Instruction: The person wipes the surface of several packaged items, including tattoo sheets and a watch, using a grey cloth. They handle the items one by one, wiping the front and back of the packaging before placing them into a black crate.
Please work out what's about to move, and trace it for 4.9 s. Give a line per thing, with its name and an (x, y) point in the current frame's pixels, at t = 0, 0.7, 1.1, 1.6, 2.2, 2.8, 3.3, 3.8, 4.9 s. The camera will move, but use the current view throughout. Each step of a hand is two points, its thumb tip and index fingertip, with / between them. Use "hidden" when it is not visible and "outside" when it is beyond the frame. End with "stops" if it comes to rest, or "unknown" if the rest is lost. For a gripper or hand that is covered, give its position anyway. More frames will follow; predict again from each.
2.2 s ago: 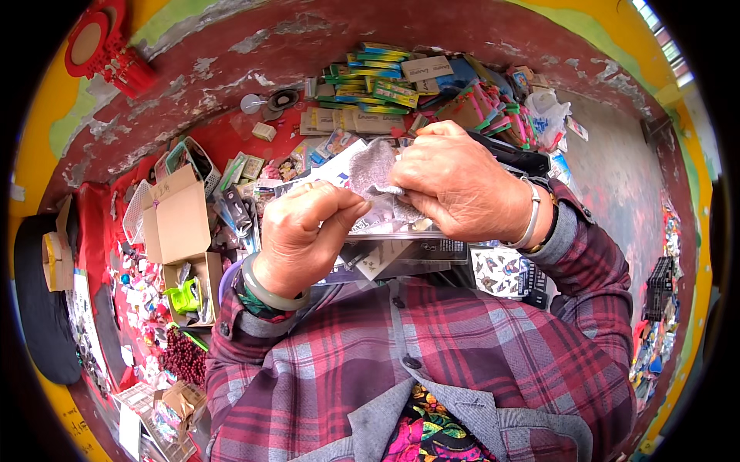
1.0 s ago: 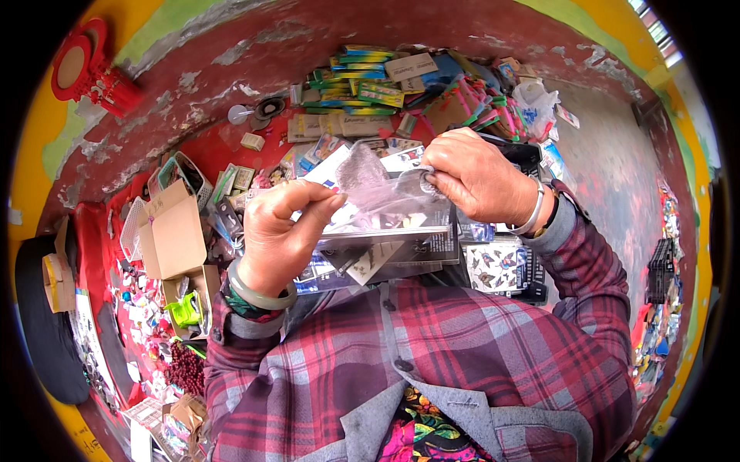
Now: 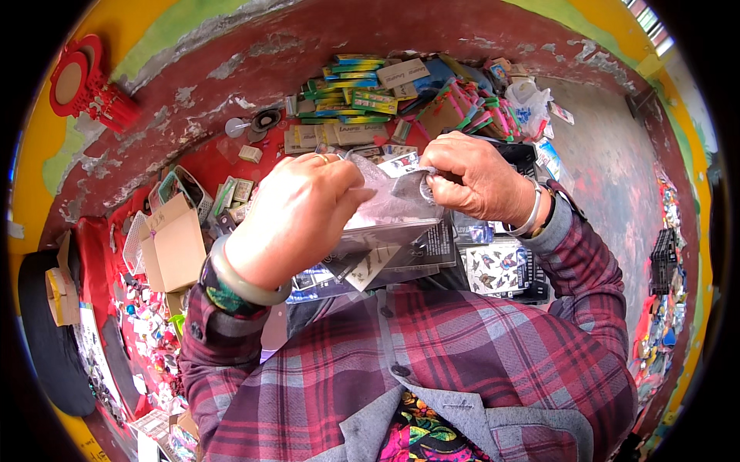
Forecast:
grey cloth: (399, 192) (444, 151) (402, 133) (391, 186) (390, 186) (405, 191) (416, 192) (482, 171) (409, 201)
tattoo sheet in clear plastic sleeve: (379, 233) (381, 232) (384, 228) (387, 232) (387, 235) (400, 233) (400, 230) (368, 206) (333, 204)
left hand: (358, 197)/(348, 187) (363, 198)/(359, 193) (373, 191)/(367, 186) (373, 189)/(368, 181) (374, 190)/(370, 187) (376, 192)/(372, 189) (375, 190)/(371, 187) (351, 169)/(347, 167) (300, 212)/(287, 165)
right hand: (433, 185)/(432, 174) (463, 128)/(451, 136) (425, 117)/(399, 126) (401, 185)/(386, 182) (405, 191)/(410, 183) (437, 184)/(434, 177) (457, 180)/(456, 174) (547, 128)/(526, 112) (375, 163)/(359, 149)

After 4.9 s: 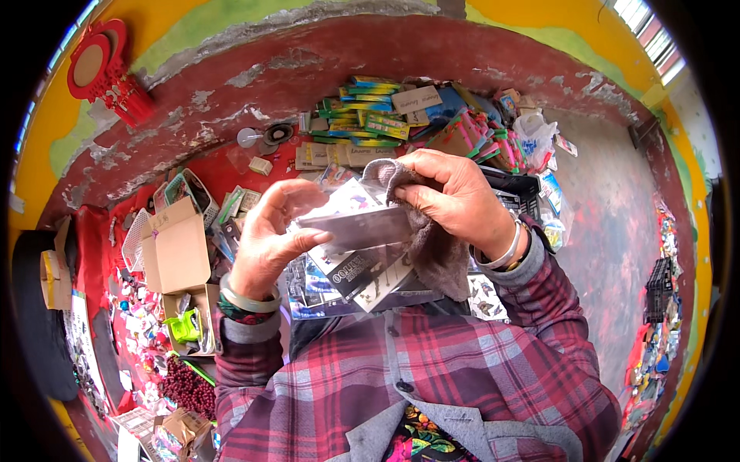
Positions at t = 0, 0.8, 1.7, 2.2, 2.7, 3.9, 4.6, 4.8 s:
grey cloth: (430, 231) (440, 219) (484, 118) (374, 256) (370, 238) (373, 248) (407, 251) (419, 250)
tattoo sheet in clear plastic sleeve: (358, 228) (367, 229) (407, 277) (390, 287) (375, 278) (383, 286) (378, 276) (382, 275)
left hand: (327, 233)/(315, 185) (301, 212)/(331, 212) (357, 240)/(386, 247) (350, 232)/(368, 229) (349, 227)/(352, 225) (358, 233)/(352, 237) (352, 230)/(349, 238) (350, 226)/(349, 234)
right hand: (401, 192)/(387, 178) (438, 156)/(425, 153) (546, 71)/(526, 47) (386, 233)/(373, 222) (379, 234)/(366, 222) (380, 243)/(378, 235) (413, 243)/(408, 236) (430, 243)/(424, 237)

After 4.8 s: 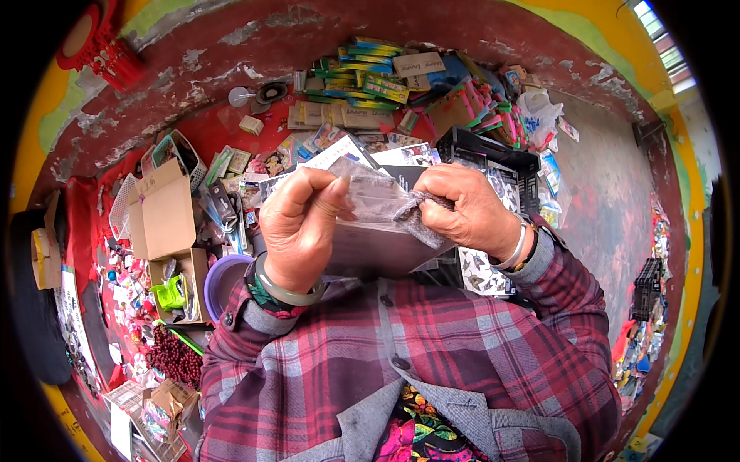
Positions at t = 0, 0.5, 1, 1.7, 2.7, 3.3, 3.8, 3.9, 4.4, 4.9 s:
grey cloth: (416, 215) (436, 215) (445, 213) (407, 176) (372, 174) (431, 139) (382, 187) (373, 201) (377, 199) (453, 148)
left hand: (341, 183)/(340, 192) (332, 177)/(336, 185) (354, 190)/(359, 177) (362, 188)/(372, 183) (371, 192)/(375, 186) (350, 178)/(361, 177) (362, 184)/(367, 178) (362, 189)/(368, 178) (358, 188)/(362, 185) (340, 176)/(346, 169)
right hand: (429, 207)/(423, 201) (453, 211)/(449, 199) (458, 198)/(450, 198) (415, 152)/(389, 154) (375, 160)/(379, 157) (462, 97)/(432, 104) (402, 170)/(377, 153) (378, 191)/(368, 166) (377, 183)/(381, 178) (500, 115)/(480, 104)

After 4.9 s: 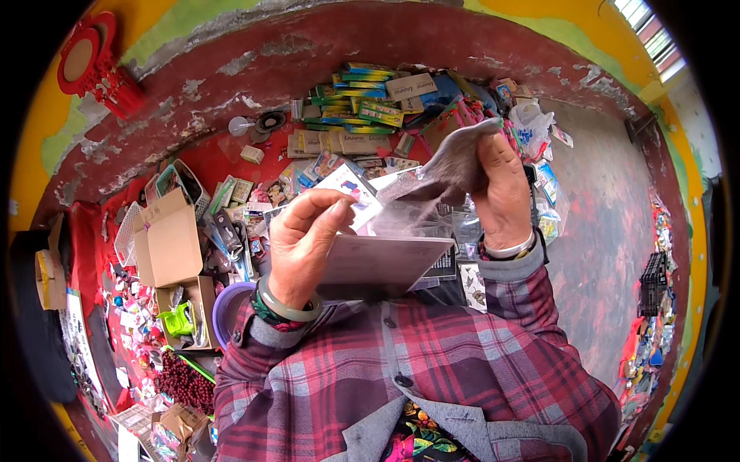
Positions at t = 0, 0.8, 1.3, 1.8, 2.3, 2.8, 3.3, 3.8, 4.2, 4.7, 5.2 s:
grey cloth: (445, 173) (375, 208) (360, 206) (358, 215) (385, 215) (418, 213) (451, 195) (426, 167) (359, 211) (353, 223) (358, 198)
tattoo sheet in clear plastic sleeve: (376, 260) (395, 263) (379, 268) (374, 279) (376, 272) (380, 267) (387, 263) (386, 263) (390, 265) (378, 272) (382, 276)
left hand: (341, 207)/(346, 200) (358, 218)/(367, 208) (345, 218)/(344, 216) (347, 222)/(340, 229) (348, 217)/(346, 226) (340, 208)/(342, 217) (343, 204)/(356, 212) (361, 221)/(368, 214) (349, 225)/(364, 199) (356, 238)/(339, 162) (381, 244)/(354, 163)
right hand: (487, 138)/(468, 129) (388, 200)/(370, 193) (373, 231)/(369, 222) (371, 230)/(385, 224) (393, 225)/(403, 222) (429, 226)/(438, 216) (490, 174)/(461, 167) (453, 151)/(407, 125) (375, 226)/(354, 184) (377, 218)/(363, 205) (367, 210)/(366, 193)

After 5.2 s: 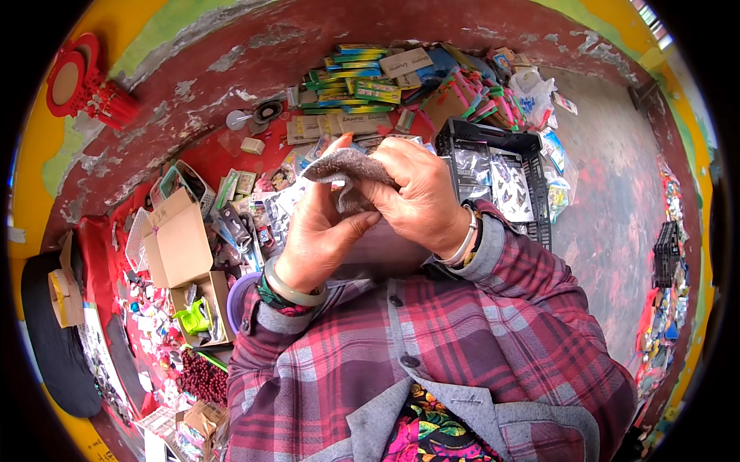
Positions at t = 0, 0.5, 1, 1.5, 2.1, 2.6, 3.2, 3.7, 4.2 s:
grey cloth: (349, 173) (356, 160) (447, 142) (402, 155) (376, 160) (385, 171) (434, 183) (439, 187) (438, 197)
tattoo sheet in clear plastic sleeve: (382, 252) (381, 247) (384, 242) (392, 237) (391, 238) (392, 236) (394, 238) (393, 241) (411, 248)
left hand: (378, 218)/(344, 139) (370, 215)/(340, 143) (368, 208)/(363, 163) (364, 178)/(375, 181) (362, 175)/(357, 175) (355, 174)/(355, 175) (354, 179)/(353, 176) (346, 176)/(349, 169) (416, 227)/(406, 203)
right hand: (360, 184)/(357, 167) (359, 164)/(362, 161) (506, 94)/(481, 79) (421, 152)/(391, 168) (377, 196)/(375, 190) (404, 196)/(402, 184) (455, 207)/(452, 201) (462, 210)/(453, 206) (458, 220)/(444, 206)

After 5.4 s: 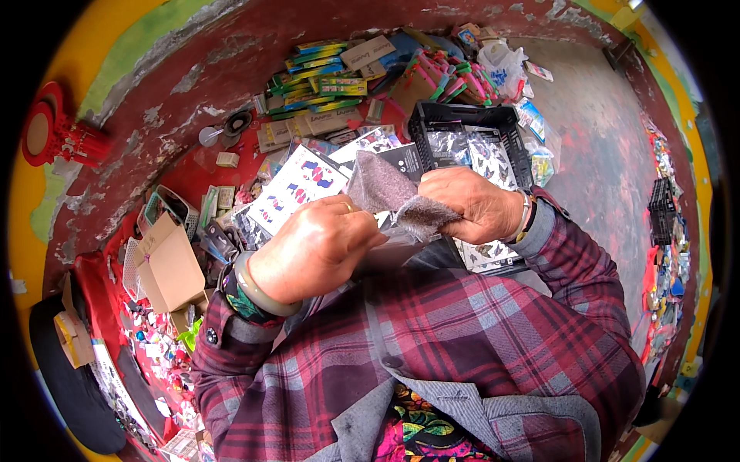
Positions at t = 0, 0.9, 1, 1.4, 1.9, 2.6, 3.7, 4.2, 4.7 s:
grey cloth: (402, 199) (433, 169) (438, 169) (398, 187) (388, 205) stops
tattoo sheet in clear plastic sleeve: (387, 248) (364, 247) (363, 248) (361, 247) (337, 238) (339, 236) (342, 235) (337, 243) (350, 228)
left hand: (371, 242)/(367, 240) (356, 208)/(355, 209) (356, 206)/(358, 205) (349, 211)/(349, 208) (287, 178)/(278, 139) (284, 202)/(295, 184) (295, 212)/(287, 175) (301, 229)/(295, 185) (277, 210)/(267, 166)
right hand: (434, 234)/(425, 220) (485, 131)/(457, 140) (480, 132)/(450, 138) (423, 223)/(425, 202) (390, 204)/(374, 192) (393, 191)/(377, 182) (416, 175)/(408, 178) (355, 220)/(372, 207) (414, 184)/(410, 184)

